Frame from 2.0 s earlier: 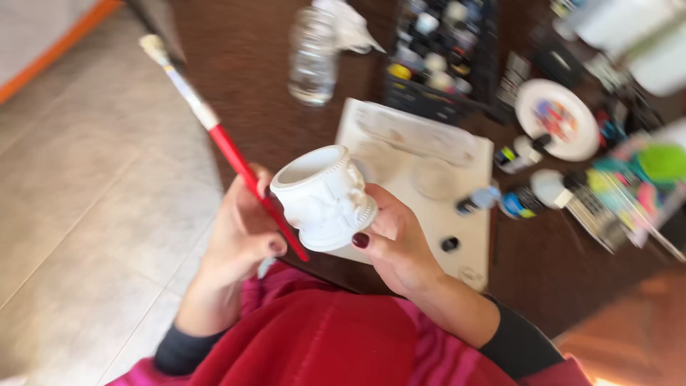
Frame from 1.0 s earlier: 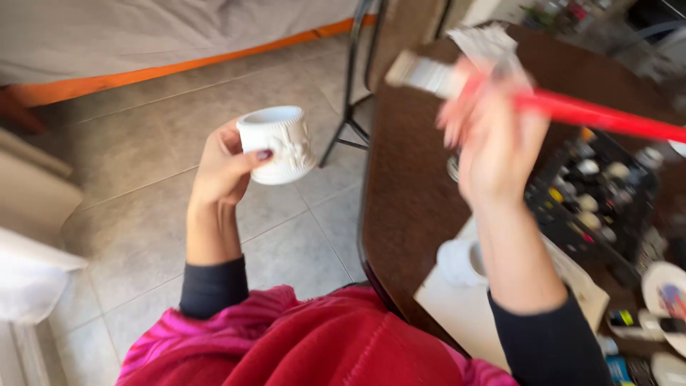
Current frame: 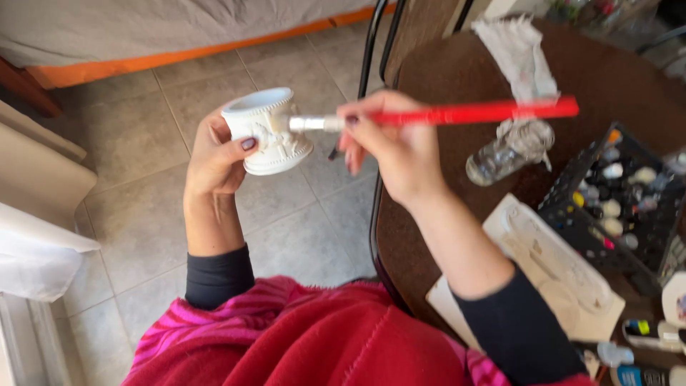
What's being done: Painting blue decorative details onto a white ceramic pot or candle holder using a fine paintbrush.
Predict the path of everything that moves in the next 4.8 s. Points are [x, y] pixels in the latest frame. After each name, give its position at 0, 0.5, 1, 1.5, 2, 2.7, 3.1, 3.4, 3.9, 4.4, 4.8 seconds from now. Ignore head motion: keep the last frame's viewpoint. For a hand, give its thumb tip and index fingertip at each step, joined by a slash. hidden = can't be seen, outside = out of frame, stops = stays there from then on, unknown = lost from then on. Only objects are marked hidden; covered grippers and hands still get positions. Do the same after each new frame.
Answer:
small white embossed ceramic pot: [268, 131] [267, 130] [271, 131] [272, 134] [252, 139] [294, 131] [301, 133] [302, 131] [314, 77] [287, 69] [293, 130]
large red-handled paintbrush: [429, 116] [437, 132] [453, 115] [421, 119] [439, 178] [414, 184] [382, 211] [399, 200] [404, 162] [384, 159] [419, 141]
left hand: [254, 141]/[261, 100] [253, 139]/[260, 98] [260, 145]/[264, 98] [262, 156]/[268, 98] [223, 149]/[268, 96] [303, 163]/[286, 100] [313, 159]/[300, 112] [319, 157]/[301, 110] [301, 81]/[326, 59] [274, 70]/[301, 64] [285, 158]/[293, 152]
right hand: [355, 122]/[347, 118] [374, 133]/[365, 129] [397, 116]/[387, 113] [374, 140]/[365, 141] [381, 160]/[364, 149] [370, 152]/[358, 133] [341, 163]/[342, 154] [340, 153]/[349, 144] [349, 125]/[348, 110] [339, 155]/[338, 153] [370, 134]/[372, 129]

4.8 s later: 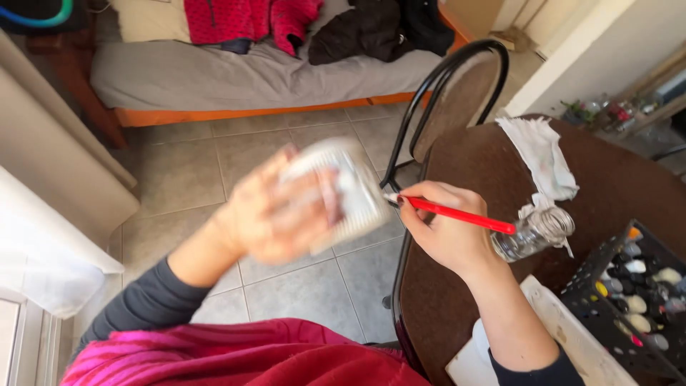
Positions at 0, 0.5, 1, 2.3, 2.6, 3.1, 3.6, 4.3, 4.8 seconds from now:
small white embossed ceramic pot: [341, 193] [298, 146] [314, 160] [293, 155] [300, 168] [435, 267] outside outside outside
large red-handled paintbrush: [447, 212] [441, 210] [376, 245] [399, 218] [435, 224] [465, 239] stops
left hand: [330, 215]/[339, 212] [276, 132]/[305, 124] [297, 151]/[307, 131] [261, 141]/[292, 133] [284, 150]/[310, 144] [418, 245]/[465, 237] outside outside outside
right hand: [402, 201]/[404, 196] [415, 195]/[413, 177] [366, 222]/[359, 201] [391, 219]/[389, 207] [431, 234]/[438, 216] [465, 326]/[453, 275] outside outside outside

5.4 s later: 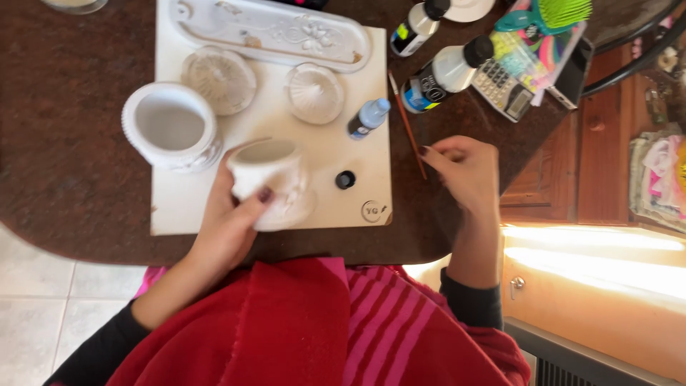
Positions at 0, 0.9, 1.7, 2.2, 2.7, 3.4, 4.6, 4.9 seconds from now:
small white embossed ceramic pot: [271, 184] [290, 194] [289, 187] [292, 185] [295, 186] [295, 187] [279, 189] [278, 188]
fine black-handled paintbrush: [420, 149] [465, 188] [431, 170] [403, 157] [369, 158] [364, 157] [218, 263] [200, 268]
left hand: [272, 193]/[261, 144] [317, 217]/[274, 167] [311, 203]/[264, 159] [313, 203]/[269, 154] [310, 203]/[274, 153] [310, 205]/[273, 156] [301, 206]/[262, 162] [299, 204]/[262, 162]
right hand: [427, 152]/[431, 154] [518, 176]/[490, 172] [477, 168]/[467, 163] [402, 164]/[399, 157] [370, 168]/[369, 168] [372, 166]/[369, 166] [322, 208]/[338, 202] [315, 207]/[326, 203]

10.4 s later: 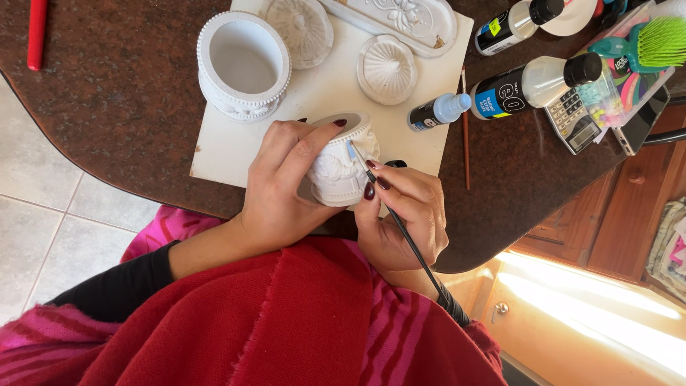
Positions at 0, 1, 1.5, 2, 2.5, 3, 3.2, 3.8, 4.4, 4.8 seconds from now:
fine black-handled paintbrush: [400, 224] [401, 225] [406, 222] [407, 220] [472, 192] [450, 182] [460, 186] [433, 229] [424, 239] [420, 235]
left hand: [356, 186]/[340, 125] [357, 186]/[341, 128] [352, 188]/[339, 128] [352, 187]/[341, 128] [354, 196]/[355, 137] [354, 198]/[354, 141] [354, 198]/[355, 142] [351, 201]/[353, 143] [355, 198]/[354, 142] [357, 200]/[355, 143]
right hand: [370, 177]/[382, 187] [371, 178]/[383, 186] [376, 175]/[388, 183] [378, 175]/[393, 183] [436, 174]/[443, 172] [413, 172]/[414, 169] [426, 175]/[429, 172] [402, 199]/[412, 193] [393, 195]/[401, 193] [393, 196]/[399, 193]

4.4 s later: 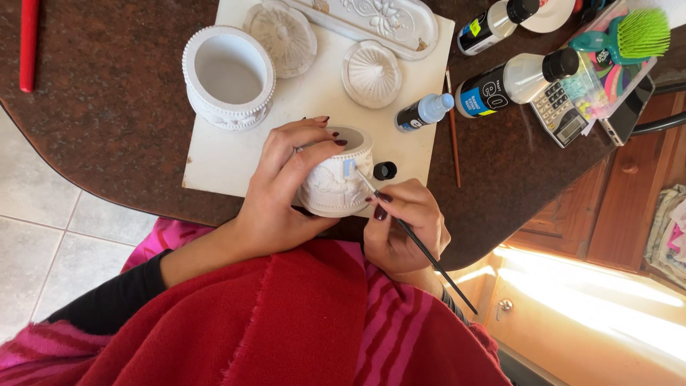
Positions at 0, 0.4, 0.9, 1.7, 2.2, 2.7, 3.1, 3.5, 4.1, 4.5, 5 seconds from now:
fine black-handled paintbrush: [414, 238] [410, 234] [413, 241] [412, 241] [409, 237] [399, 235] [397, 232] [397, 233] [398, 236] [407, 243] [409, 242]

